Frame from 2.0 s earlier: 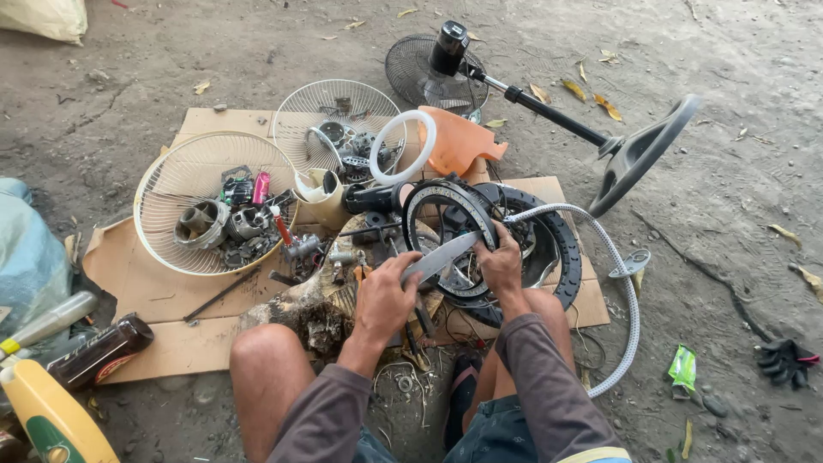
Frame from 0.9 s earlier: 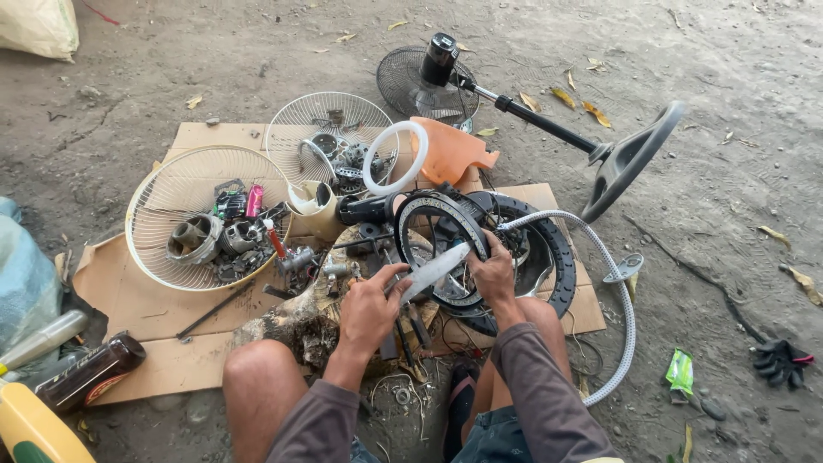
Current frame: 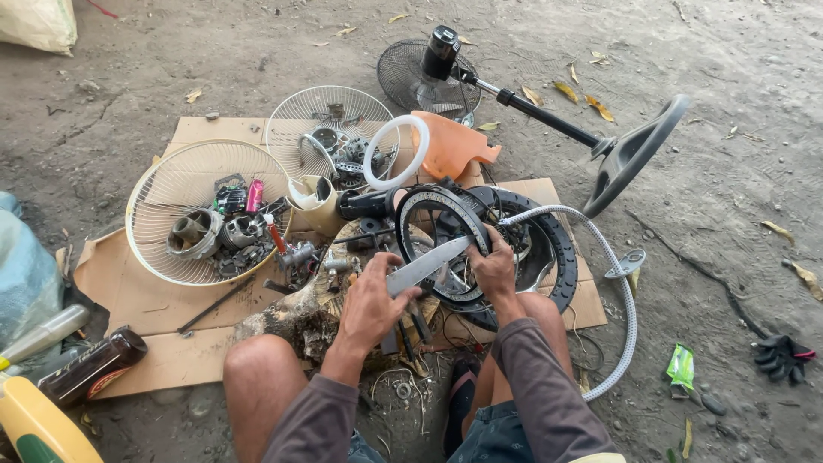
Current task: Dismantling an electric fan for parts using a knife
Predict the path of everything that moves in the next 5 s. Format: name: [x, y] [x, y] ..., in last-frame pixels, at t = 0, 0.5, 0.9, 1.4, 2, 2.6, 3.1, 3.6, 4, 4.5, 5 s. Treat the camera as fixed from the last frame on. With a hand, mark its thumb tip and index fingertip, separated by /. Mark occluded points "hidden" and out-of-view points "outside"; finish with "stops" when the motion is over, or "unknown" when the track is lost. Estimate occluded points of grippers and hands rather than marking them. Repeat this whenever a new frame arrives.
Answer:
steel knife: [427, 264] [428, 262] [421, 262] [414, 253] [416, 246] [410, 245] [405, 243] [406, 245] [397, 240] [403, 238] [404, 239]
left hand: [421, 286]/[399, 264] [406, 275]/[405, 273] [409, 291]/[398, 266] [408, 277]/[387, 254] [399, 264]/[399, 263] [393, 261]/[389, 265] [391, 271]/[380, 253] [406, 274]/[379, 247] [374, 253]/[378, 250] [384, 258]/[381, 263] [388, 267]/[384, 260]
right hand: [466, 248]/[471, 227] [467, 239]/[471, 226] [472, 232]/[468, 225] [470, 244]/[467, 225] [473, 234]/[469, 218] [468, 234]/[463, 224] [458, 237]/[463, 226] stops

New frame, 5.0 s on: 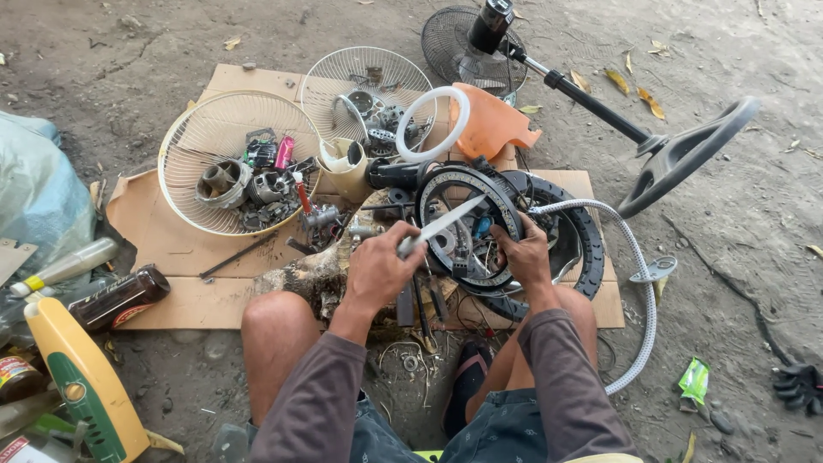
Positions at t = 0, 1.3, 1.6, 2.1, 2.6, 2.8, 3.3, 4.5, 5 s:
left hand: [422, 248]/[418, 241] [420, 238]/[420, 246] [417, 235]/[421, 241] [419, 238]/[421, 243] [418, 238]/[421, 243] [419, 237]/[421, 242] [428, 242]/[404, 222] [422, 252]/[401, 222] [424, 239]/[413, 222]

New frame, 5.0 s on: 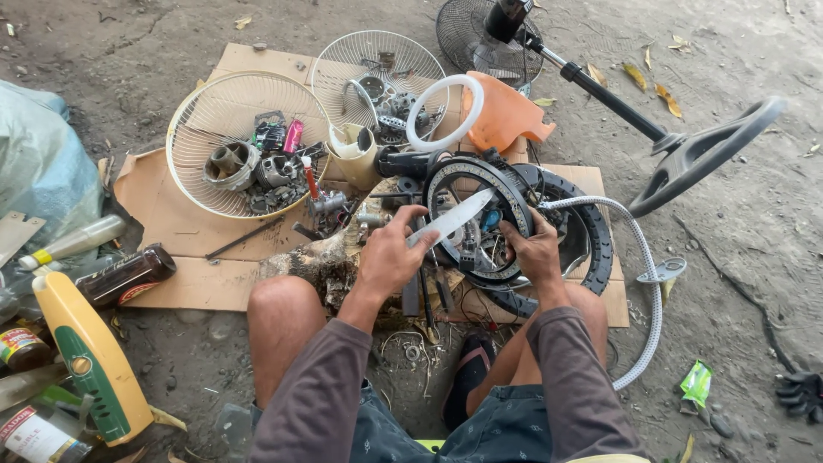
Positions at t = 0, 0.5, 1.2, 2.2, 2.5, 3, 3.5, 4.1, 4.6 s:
steel knife: [450, 220] [446, 213] [448, 221] [448, 218] [449, 216] [449, 222] [424, 192] [435, 198] [441, 206]
left hand: [437, 231]/[427, 214] [423, 224]/[423, 223] [431, 231]/[431, 227] [428, 241]/[426, 229] [434, 234]/[432, 229] [432, 243]/[432, 228] [415, 226]/[408, 201] [426, 234]/[425, 212] [428, 236]/[432, 216]
right hand: [502, 226]/[508, 208] [502, 226]/[507, 208] [501, 226]/[506, 208] [499, 225]/[505, 208] [500, 227]/[504, 211] [501, 225]/[506, 210] [504, 232]/[520, 211] [529, 213]/[528, 203] [529, 215]/[526, 202]

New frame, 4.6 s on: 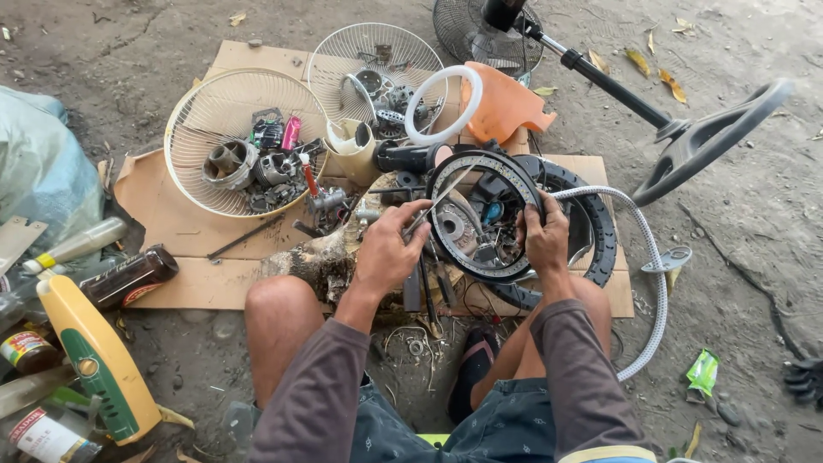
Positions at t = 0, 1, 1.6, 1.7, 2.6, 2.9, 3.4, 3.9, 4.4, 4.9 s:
steel knife: [440, 198] [469, 231] [477, 239] [474, 240] [471, 240] stops
left hand: [427, 229]/[431, 208] [448, 261]/[450, 235] [448, 276]/[461, 244] [447, 279]/[460, 248] [446, 276]/[459, 247] [448, 269]/[455, 247] [449, 267]/[456, 246] [448, 272]/[456, 249] [438, 265]/[451, 244] [444, 260]/[450, 241]
right hand: [531, 204]/[527, 191] [501, 214]/[508, 215] [504, 212]/[511, 201] [503, 211]/[509, 199] [498, 212]/[504, 199] [498, 212]/[504, 201] stops

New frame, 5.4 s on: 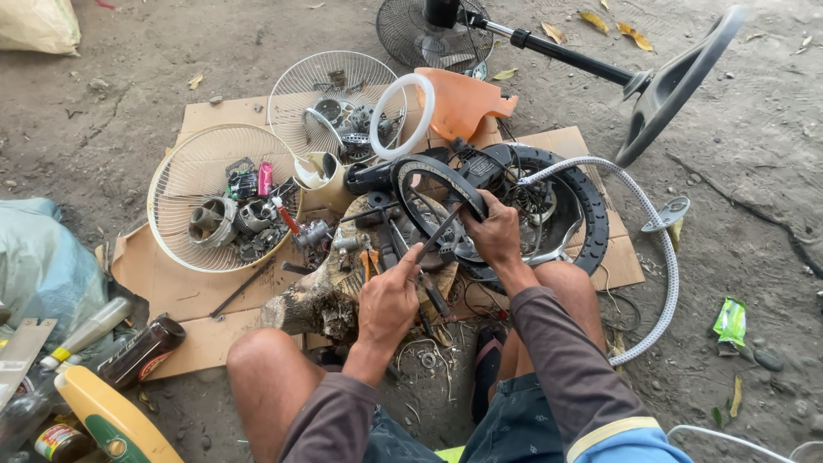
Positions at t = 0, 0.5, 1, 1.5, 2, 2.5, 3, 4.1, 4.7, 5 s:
left hand: [413, 266]/[420, 244] [422, 268]/[418, 255] [418, 265]/[414, 254] [432, 287]/[415, 253] [413, 258]/[394, 229] [412, 249]/[411, 246] [424, 279]/[414, 239] [409, 255]/[410, 231] stops
right hand: [453, 208]/[461, 198] [461, 208]/[463, 195] [463, 207]/[469, 194] [467, 202]/[473, 192] [464, 203]/[472, 186] [470, 202]/[476, 179] [473, 198]/[479, 175] [478, 194]/[477, 178] [475, 194]/[477, 178] [470, 195]/[473, 179]

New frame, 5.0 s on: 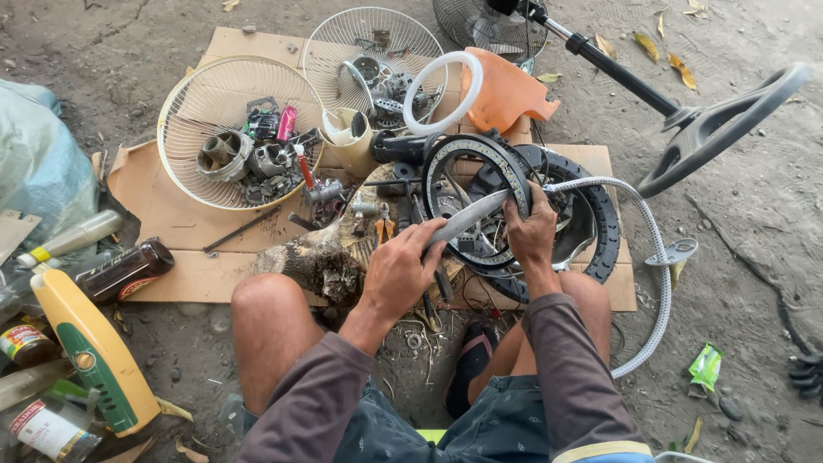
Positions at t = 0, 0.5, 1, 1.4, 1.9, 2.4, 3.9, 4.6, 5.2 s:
steel knife: [463, 221] [463, 219] [454, 219] [457, 226] [447, 215] [453, 215] [453, 220] stops
left hand: [442, 241]/[448, 220] [440, 241]/[447, 224] [429, 243]/[429, 231] [445, 250]/[433, 220] [419, 229]/[419, 227] [429, 234]/[423, 230] [422, 230]/[424, 232] [424, 229]/[424, 238] [427, 234]/[431, 243]
right hand: [508, 199]/[514, 184] [507, 199]/[513, 185] [497, 198]/[505, 185] [493, 202]/[507, 182] [487, 199]/[499, 184] [496, 196]/[505, 184] [511, 194]/[508, 190] [509, 195]/[505, 193] [504, 199]/[502, 189]

